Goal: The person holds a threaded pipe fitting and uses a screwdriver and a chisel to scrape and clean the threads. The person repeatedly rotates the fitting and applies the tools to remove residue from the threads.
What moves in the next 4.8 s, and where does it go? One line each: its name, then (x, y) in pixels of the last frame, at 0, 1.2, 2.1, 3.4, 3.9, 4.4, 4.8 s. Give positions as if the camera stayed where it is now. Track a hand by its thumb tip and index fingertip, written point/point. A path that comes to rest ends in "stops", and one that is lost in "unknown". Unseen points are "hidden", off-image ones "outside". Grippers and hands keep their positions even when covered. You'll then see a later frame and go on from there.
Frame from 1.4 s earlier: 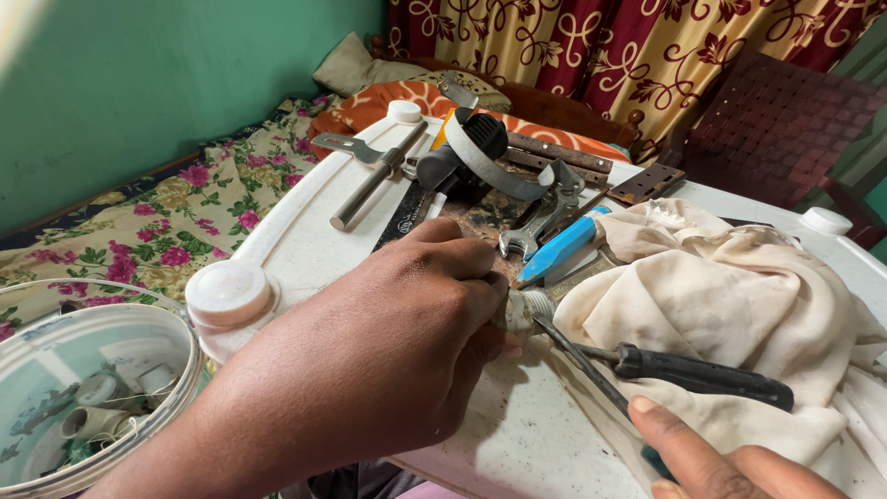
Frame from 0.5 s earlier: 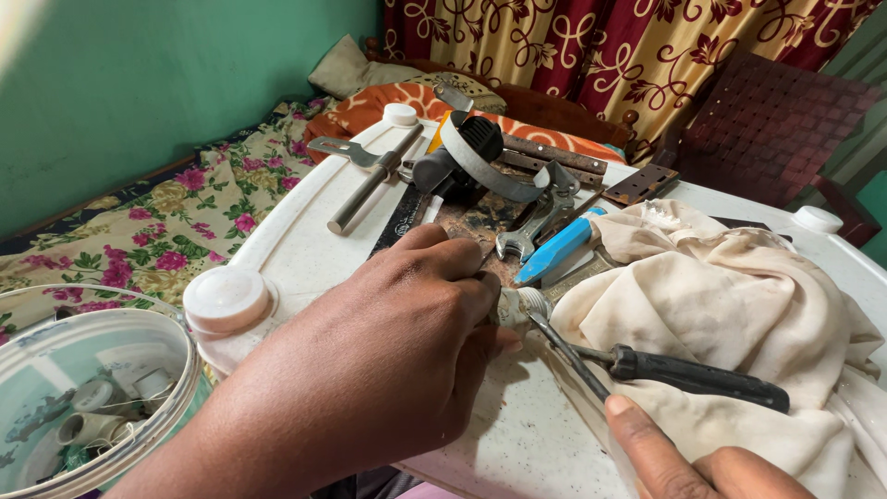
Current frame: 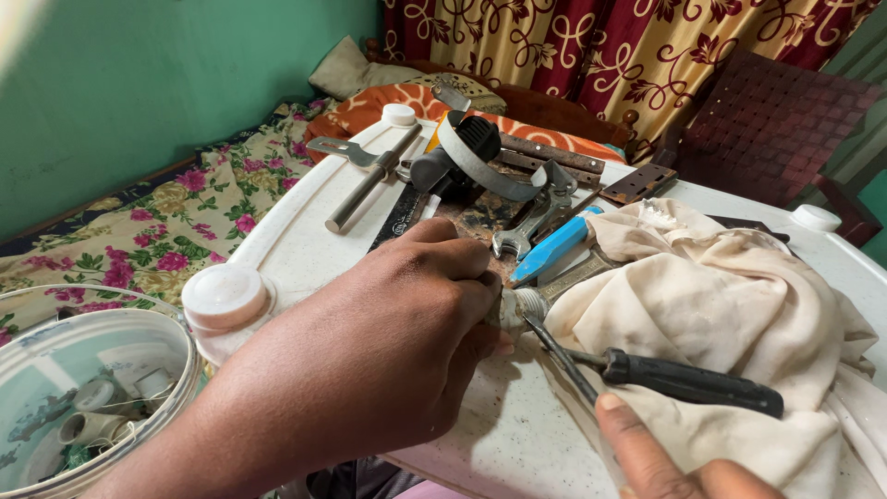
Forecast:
threaded pipe fitting: (513, 309) (516, 307) (537, 319) (527, 314) (521, 311) (519, 312) (515, 314)
green-handled screwdriver: (599, 406) (631, 392) (729, 394) (697, 215) (696, 233) (697, 247) (701, 274)
left hand: (487, 345)/(471, 354) (489, 343)/(473, 346) (527, 360)/(486, 352) (483, 341)/(500, 310) (485, 336)/(492, 324) (478, 337)/(486, 331) (476, 334)/(479, 340)
right hand: (636, 460)/(630, 412) (648, 421)/(623, 361) (761, 425)/(734, 360) (767, 135)/(716, 189) (736, 179)/(716, 203) (744, 254)/(723, 213) (738, 272)/(729, 234)

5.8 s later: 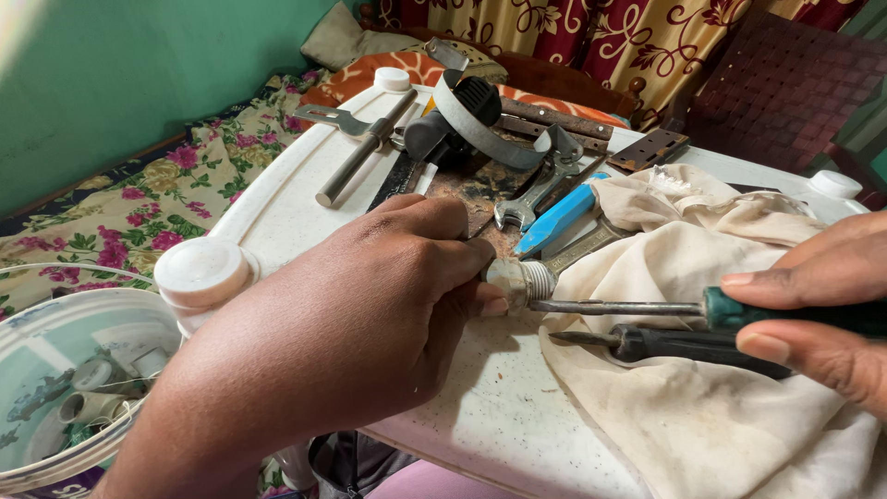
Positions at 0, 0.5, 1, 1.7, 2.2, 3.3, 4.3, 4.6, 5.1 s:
green-handled screwdriver: (711, 309) (718, 317) (696, 362) (718, 334) (701, 349) (717, 354) (712, 348) (710, 327) (707, 343)
left hand: (471, 305)/(467, 308) (467, 306)/(467, 312) (468, 303)/(468, 314) (479, 301)/(467, 306) (479, 301)/(459, 312) (452, 324)/(506, 265) (459, 310)/(474, 301) (466, 308)/(486, 290) (492, 337)/(506, 270)
right hand: (757, 338)/(749, 286) (759, 363)/(753, 305) (724, 394)/(733, 348) (746, 375)/(759, 326) (731, 388)/(745, 341) (752, 394)/(753, 340) (740, 378)/(743, 328) (741, 367)/(746, 317) (738, 392)/(734, 334)

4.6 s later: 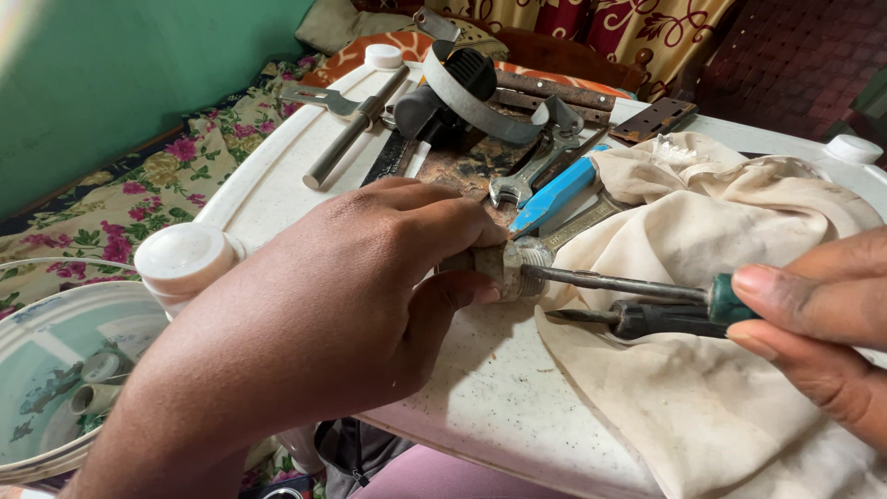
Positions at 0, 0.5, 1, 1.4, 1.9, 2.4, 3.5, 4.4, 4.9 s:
green-handled screwdriver: (717, 298) (713, 314) (732, 318) (722, 305) (713, 305) (703, 317) (714, 330) (703, 331) (706, 334)
left hand: (456, 284)/(477, 265) (484, 314)/(498, 244) (481, 289)/(503, 233) (468, 310)/(506, 236) (455, 303)/(478, 295) (475, 295)/(504, 244) (475, 301)/(506, 244) (469, 289)/(479, 297) (470, 291)/(488, 260)
right hand: (749, 339)/(754, 286) (745, 364)/(741, 304) (764, 360)/(766, 302) (759, 345)/(755, 290) (745, 333)/(754, 300) (749, 345)/(758, 310) (747, 365)/(759, 317) (735, 350)/(762, 329) (726, 370)/(755, 340)

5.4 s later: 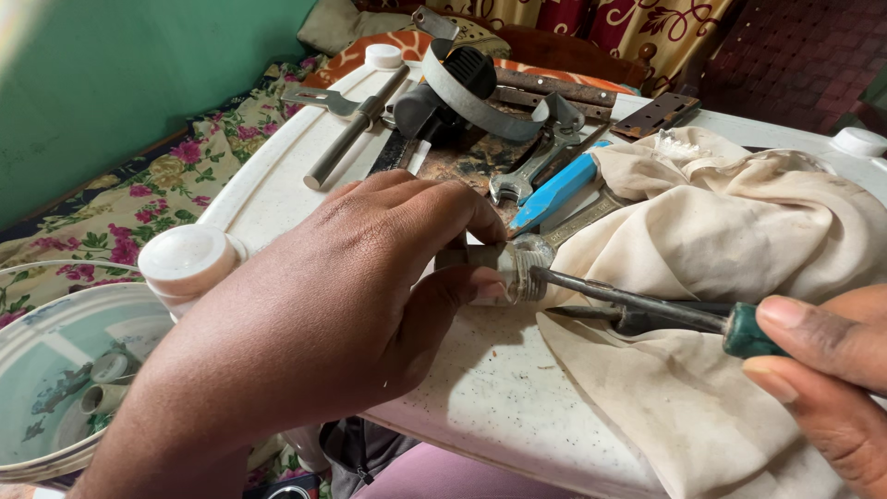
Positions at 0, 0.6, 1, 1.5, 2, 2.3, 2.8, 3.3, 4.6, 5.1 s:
threaded pipe fitting: (504, 268) (498, 275) (500, 275) (494, 276) (487, 276) (490, 273) (489, 278) (490, 265) stops
green-handled screwdriver: (732, 328) (743, 334) (739, 339) (729, 299) (694, 317) (715, 312) (699, 291) (701, 295) (713, 287) (699, 306)
left hand: (475, 285)/(486, 232) (476, 313)/(485, 255) (469, 307)/(480, 272) (455, 298)/(465, 279) (450, 301)/(460, 288) (456, 304)/(463, 289) (447, 300)/(457, 289) (461, 293)/(463, 282) stops
right hand: (744, 369)/(768, 336) (755, 370)/(774, 333) (745, 375)/(761, 334) (746, 329)/(754, 289) (731, 353)/(727, 310) (744, 341)/(750, 297) (727, 321)/(740, 288) (743, 317)/(754, 290) (745, 328)/(740, 270) (754, 310)/(787, 312)

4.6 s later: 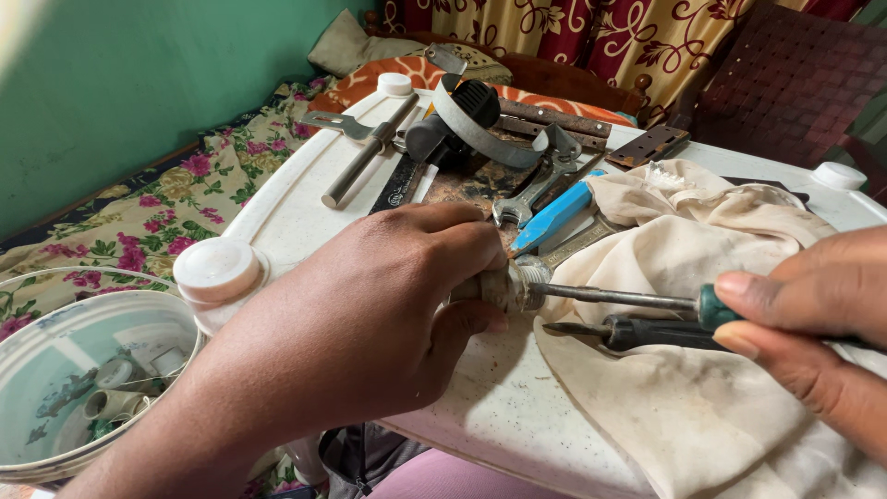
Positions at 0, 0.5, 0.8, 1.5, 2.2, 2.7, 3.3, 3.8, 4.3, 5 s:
green-handled screwdriver: (704, 306) (692, 324) (702, 307) (708, 313) hidden hidden hidden hidden hidden hidden
left hand: (471, 311)/(476, 295) (472, 309)/(473, 296) (474, 312)/(476, 302) (469, 311)/(475, 295) (490, 325)/(506, 290) (497, 318)/(503, 293) (495, 321)/(507, 288) (498, 322)/(516, 280) (497, 322)/(508, 284) (501, 332)/(521, 267)
right hand: (734, 345)/(729, 291) (743, 329)/(774, 331) (731, 350)/(732, 298) (735, 350)/(729, 297) (631, 301)/(617, 260) (571, 307)/(552, 282) (569, 306)/(551, 267) (564, 311)/(547, 284) (550, 315)/(549, 276) (589, 278)/(598, 250)

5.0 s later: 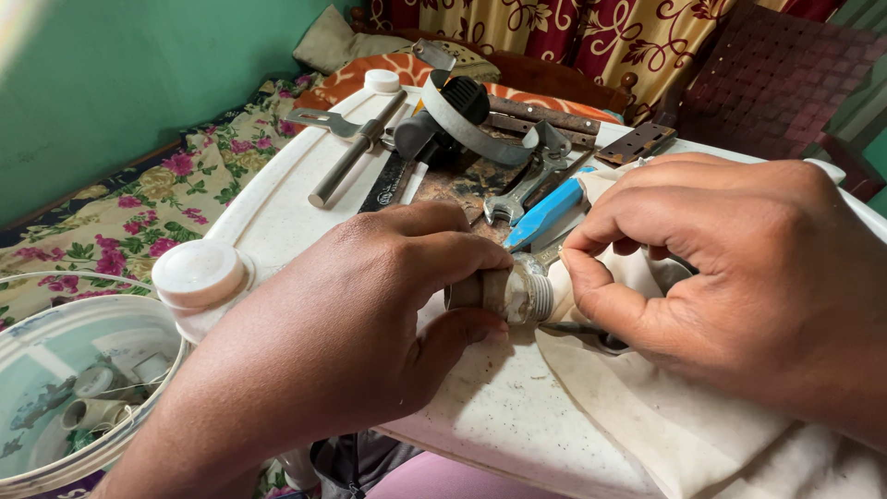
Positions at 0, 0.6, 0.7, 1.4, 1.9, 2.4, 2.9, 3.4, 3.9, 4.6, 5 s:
threaded pipe fitting: (502, 292) (505, 271) (506, 270) (501, 274) (503, 282) (507, 289) (510, 287) (505, 287) stops
black-handled chisel tool: (617, 341) (617, 341) (617, 341) (617, 341) (617, 341) (660, 328) (660, 323) (675, 325) (692, 284) (655, 313) (631, 314)
left hand: (489, 334)/(509, 267) (466, 294)/(498, 241) (468, 289)/(495, 243) (484, 302)/(496, 255) (468, 311)/(497, 270) (448, 312)/(493, 256) (456, 312)/(489, 261) (453, 323)/(486, 260) (467, 319)/(477, 288) (473, 323)/(463, 305) (478, 322)/(455, 310)
right hand: (578, 276)/(587, 247) (579, 290)/(539, 222) (583, 288)/(539, 218) (545, 307)/(539, 268) (535, 302)/(535, 271) (674, 353)/(665, 317) (664, 364)/(649, 303) (679, 363)/(656, 308) (686, 324)/(652, 247) (666, 328)/(623, 283) (643, 331)/(615, 280)

